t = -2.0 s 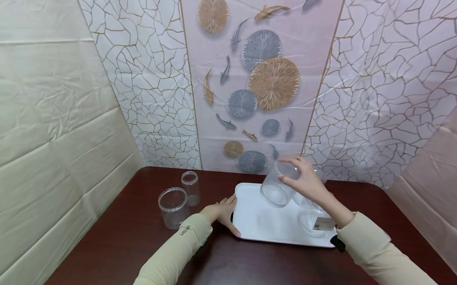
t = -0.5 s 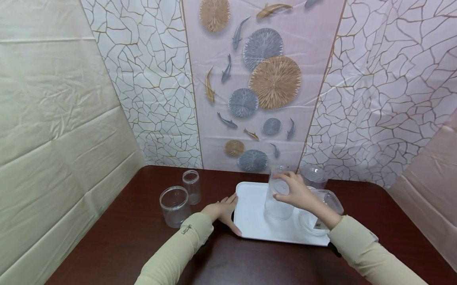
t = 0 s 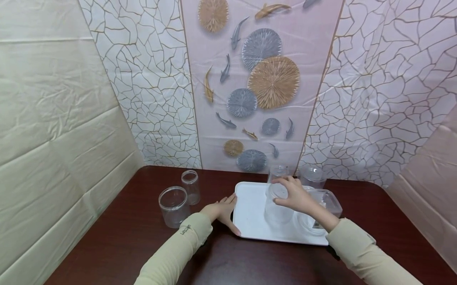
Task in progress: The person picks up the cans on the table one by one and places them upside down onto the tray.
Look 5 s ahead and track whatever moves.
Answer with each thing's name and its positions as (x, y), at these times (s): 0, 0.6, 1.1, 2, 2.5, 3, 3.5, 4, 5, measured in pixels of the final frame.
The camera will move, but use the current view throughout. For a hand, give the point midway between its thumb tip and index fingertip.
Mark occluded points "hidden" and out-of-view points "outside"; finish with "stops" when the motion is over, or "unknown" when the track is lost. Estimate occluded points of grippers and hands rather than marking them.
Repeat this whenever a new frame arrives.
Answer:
right hand: (276, 189) (276, 194) (277, 197) (276, 199) (276, 199) (276, 199) (275, 198) (273, 188) (283, 194)

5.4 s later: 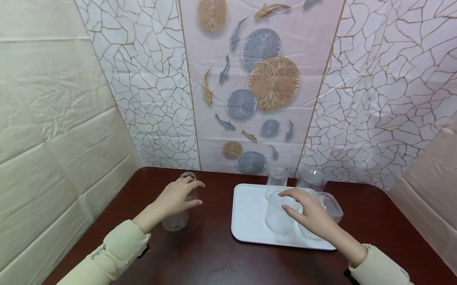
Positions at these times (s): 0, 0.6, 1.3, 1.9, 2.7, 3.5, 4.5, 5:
wide clear plastic can: (174, 213) (174, 213) (174, 213) (170, 210) (171, 212) (200, 211) (227, 176) (245, 169)
left hand: (209, 194) (192, 201) (189, 203) (185, 202) (186, 202) (205, 199) (219, 169) (233, 162)
right hand: (283, 200) (285, 202) (283, 204) (282, 204) (281, 202) (283, 199) (287, 186) (288, 175)

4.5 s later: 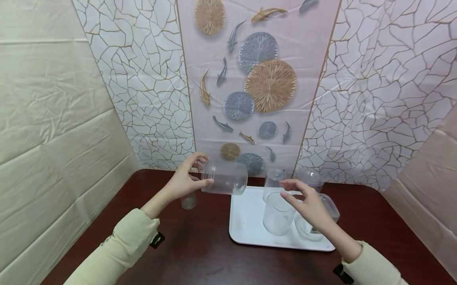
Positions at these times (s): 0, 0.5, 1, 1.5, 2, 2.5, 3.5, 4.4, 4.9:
wide clear plastic can: (224, 177) (243, 170) (259, 171) (263, 173) (262, 174) (265, 174) (261, 175) (261, 170) (259, 169)
left hand: (217, 170) (231, 163) (245, 163) (248, 165) (247, 166) (249, 168) (242, 192) (242, 212) (241, 217)
right hand: (284, 187) (285, 177) (286, 168) (286, 164) (287, 164) (287, 164) (282, 161) (278, 153) (272, 152)

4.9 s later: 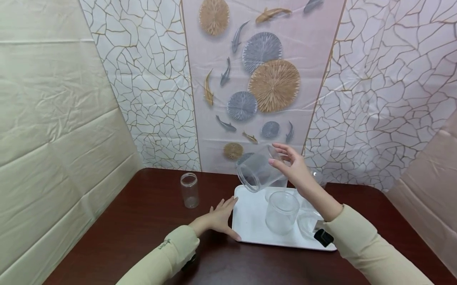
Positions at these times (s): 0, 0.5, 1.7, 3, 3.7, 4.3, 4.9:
wide clear plastic can: (262, 168) (261, 167) (249, 161) (250, 183) (250, 187) stops
right hand: (275, 151) (274, 152) (251, 149) (248, 170) stops

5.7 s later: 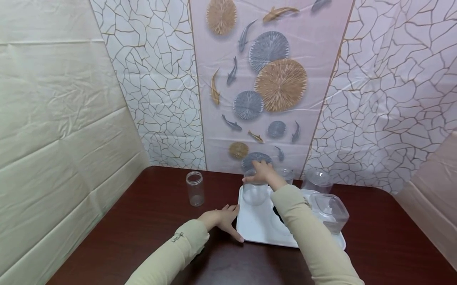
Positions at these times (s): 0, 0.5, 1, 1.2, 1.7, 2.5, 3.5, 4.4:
left hand: (246, 220) (247, 213) (245, 202) (243, 194) (242, 179) (222, 168) (212, 172) (207, 181)
right hand: (252, 169) (251, 164) (254, 158) (257, 159) (262, 161) (289, 178) (302, 188) (305, 191)

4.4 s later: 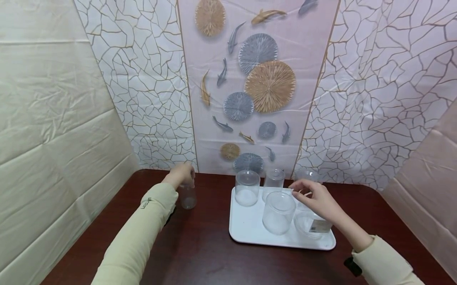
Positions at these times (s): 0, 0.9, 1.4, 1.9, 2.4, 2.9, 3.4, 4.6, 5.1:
slim clear plastic can: (187, 191) (190, 191) (195, 185) (202, 177) (212, 168) (224, 170) (241, 171) (261, 172) (262, 173)
left hand: (198, 183) (200, 181) (201, 176) (205, 167) (208, 160) (218, 165) (227, 164) (244, 166) (245, 168)
right hand: (295, 190) (295, 190) (295, 188) (298, 187) (298, 181) (292, 180) (294, 169) (290, 165) (291, 166)

